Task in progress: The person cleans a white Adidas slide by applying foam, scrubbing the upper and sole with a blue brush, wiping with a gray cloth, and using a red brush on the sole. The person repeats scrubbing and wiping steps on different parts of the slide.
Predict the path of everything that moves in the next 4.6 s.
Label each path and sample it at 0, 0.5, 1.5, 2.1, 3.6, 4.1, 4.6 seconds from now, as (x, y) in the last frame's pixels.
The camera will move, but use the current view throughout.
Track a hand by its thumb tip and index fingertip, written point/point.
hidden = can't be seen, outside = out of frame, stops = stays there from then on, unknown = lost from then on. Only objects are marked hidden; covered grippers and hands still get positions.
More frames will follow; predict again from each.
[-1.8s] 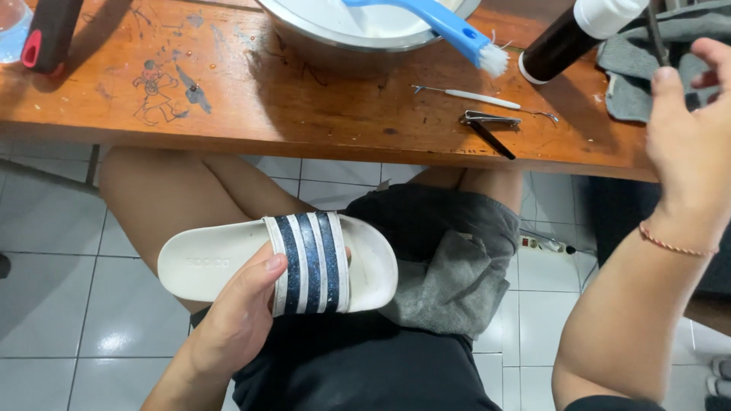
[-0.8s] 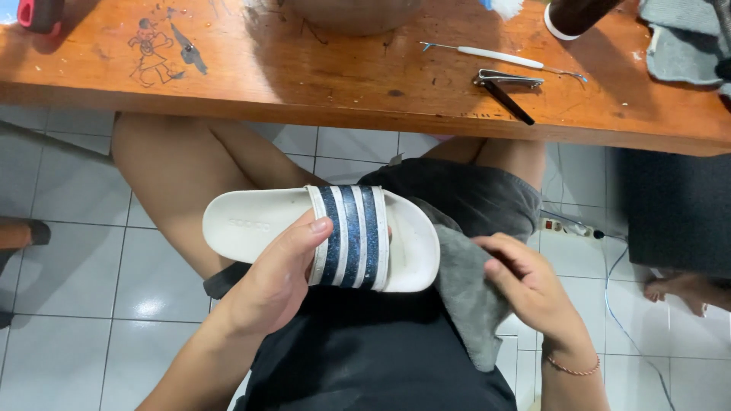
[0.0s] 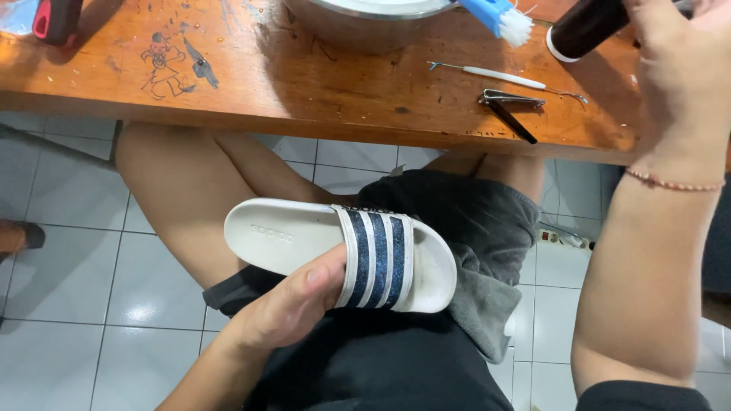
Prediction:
white slide with navy stripes: (342, 255) (329, 244) (336, 264) (336, 259) (341, 265) (317, 271) (323, 295)
black foam bottle with white pump: (606, 122) (623, 194) (690, 27) (593, 31) stops
blue brush with white bristles: (485, 11) (485, 11) (485, 11) (485, 11) outside outside outside
left hand: (325, 264)/(405, 232) (307, 240)/(401, 222) (303, 256)/(406, 226) (326, 236)/(401, 218) (329, 227)/(391, 228) (266, 235)/(387, 211) (205, 275)/(415, 229)

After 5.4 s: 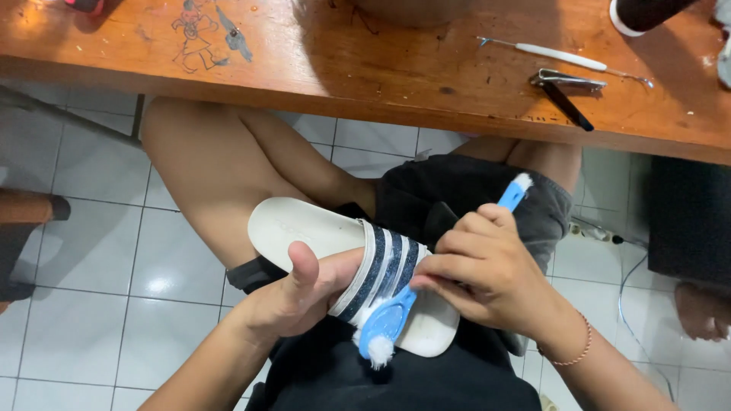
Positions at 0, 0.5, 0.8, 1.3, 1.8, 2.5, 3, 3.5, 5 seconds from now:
white slide with navy stripes: (354, 272) (353, 269) (346, 271) (349, 276) (346, 268) (349, 269) (342, 277) (341, 278) (341, 267)
blue brush with white bristles: (440, 268) (442, 263) (476, 212) (430, 222) (409, 265) (418, 241) (418, 192) (394, 213) (471, 206)
left hand: (295, 248)/(428, 271) (295, 257)/(423, 269) (285, 255)/(416, 267) (268, 205)/(407, 257) (275, 195)/(409, 255) (276, 231)/(409, 251) (263, 284)/(402, 270) (255, 296)/(394, 278) (263, 250)/(400, 259)
right hand: (410, 281)/(420, 275) (421, 276)/(425, 266) (456, 214)/(465, 214) (397, 232)/(413, 229) (371, 279)/(389, 272) (398, 250)/(408, 244) (400, 197)/(408, 200) (380, 217)/(386, 216) (445, 206)/(456, 209)

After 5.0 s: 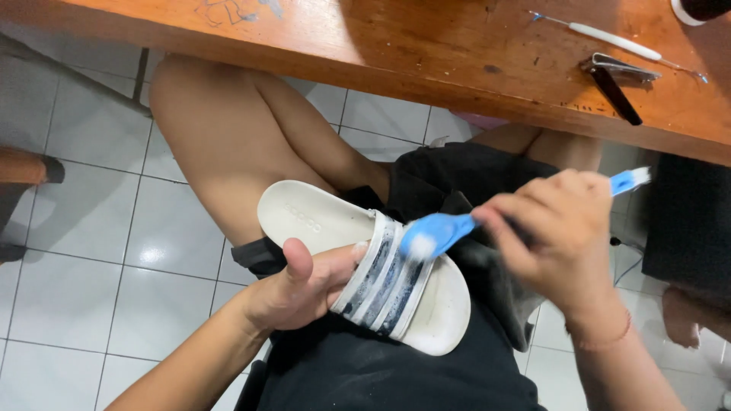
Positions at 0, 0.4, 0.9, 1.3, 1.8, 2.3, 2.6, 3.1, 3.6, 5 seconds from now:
white slide with navy stripes: (364, 266) (362, 266) (366, 264) (373, 258) (372, 256) (371, 255) (371, 253) (374, 255) (373, 259) (431, 265)
blue brush with white bristles: (508, 213) (514, 222) (504, 237) (502, 205) (468, 212) (461, 257) (455, 260) (481, 233) (472, 211) (544, 282)
left hand: (288, 244)/(422, 260) (285, 250)/(416, 257) (299, 239)/(420, 257) (343, 161)/(452, 235) (341, 160)/(420, 245) (337, 175)/(437, 243) (334, 187)/(434, 235) (331, 194)/(436, 238) (327, 210)/(430, 234) (413, 294)/(373, 302)
right hand: (474, 209)/(485, 213) (478, 223)/(494, 224) (472, 235)/(486, 237) (462, 205)/(479, 206) (427, 218)/(451, 219) (431, 263)/(443, 259) (434, 265)/(440, 261) (458, 232)/(463, 233) (448, 213)/(453, 212) (491, 326)/(505, 302)

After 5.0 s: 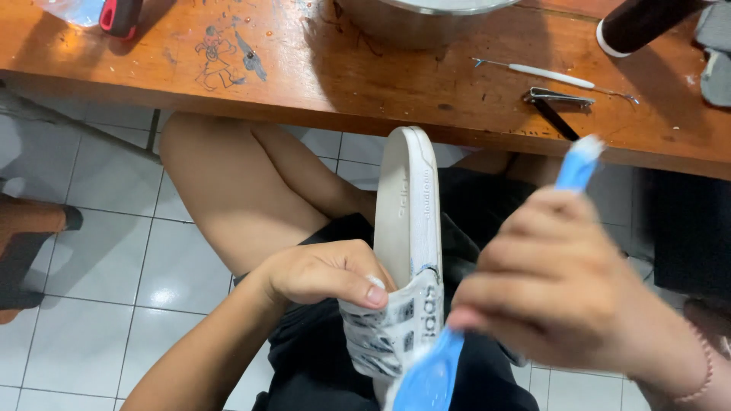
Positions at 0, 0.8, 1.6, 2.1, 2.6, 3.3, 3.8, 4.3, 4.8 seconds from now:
white slide with navy stripes: (402, 274) (403, 274) (405, 276) (395, 271) (386, 269) (399, 274) (410, 278) stops
blue brush with white bristles: (491, 280) (491, 274) (533, 192) (544, 221) (517, 260) (513, 222) (505, 219) (524, 198) (566, 145)
left hand: (385, 301)/(353, 312) (388, 286)/(375, 317) (384, 299)/(380, 322) (374, 288)/(378, 313) (363, 270)/(356, 297) (372, 302)/(356, 317) (385, 330)/(366, 341) (386, 340)/(351, 332) (384, 329)/(350, 324)
right hand: (448, 322)/(461, 301) (465, 303)/(474, 282) (483, 190)/(506, 189) (492, 241)/(521, 227) (454, 298)/(478, 281) (475, 231)/(492, 225) (470, 243)/(485, 230) (493, 213)/(506, 207) (503, 143)/(530, 146)

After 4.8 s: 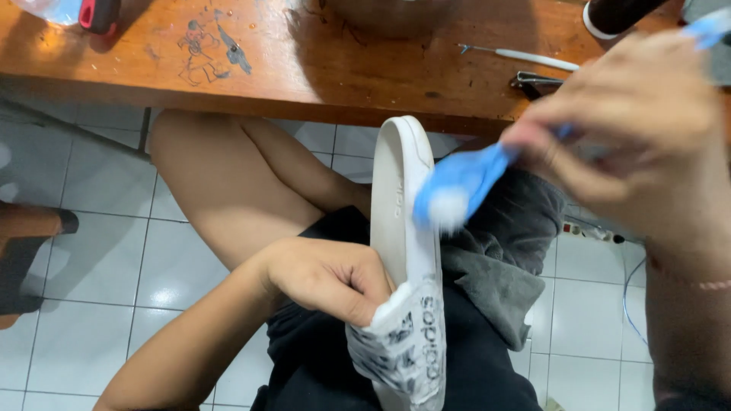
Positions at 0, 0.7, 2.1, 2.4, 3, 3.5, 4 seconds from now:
white slide with navy stripes: (405, 274) (383, 262) (386, 265) (389, 267) (401, 270) (404, 274) (407, 273)
blue brush with white bristles: (554, 135) (479, 274) (456, 263) (480, 205) (495, 197) (512, 181) (516, 195)
left hand: (380, 321)/(347, 317) (352, 282)/(336, 299) (362, 296)/(342, 309) (370, 302)/(331, 292) (383, 317)/(353, 319) (381, 341)/(356, 338) (383, 335)/(350, 319)
right hand: (492, 134)/(519, 136) (449, 309)/(460, 286) (422, 282)/(434, 264) (447, 214)/(461, 208) (461, 167)/(482, 162) (479, 154)/(498, 158) (484, 185)/(498, 181)

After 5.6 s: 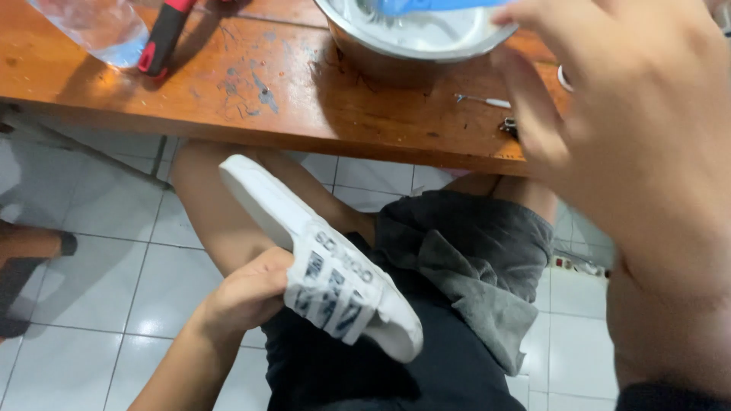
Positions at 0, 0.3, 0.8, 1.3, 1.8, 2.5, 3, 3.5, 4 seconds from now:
white slide with navy stripes: (322, 263) (302, 253) (327, 260) (331, 275) (342, 252) (208, 245) (357, 275) (404, 293) (395, 280)
gray wiping cloth: (480, 299) (474, 294) (338, 256) (361, 280) (415, 245) (393, 283) (375, 314) (431, 296) (483, 271)
left hand: (298, 274)/(323, 302) (291, 235)/(328, 228) (295, 225)/(345, 217) (302, 244)/(376, 238) (292, 240)/(388, 219) (216, 345)/(256, 256) (379, 368)/(373, 334) outside/(402, 377) outside/(406, 373)

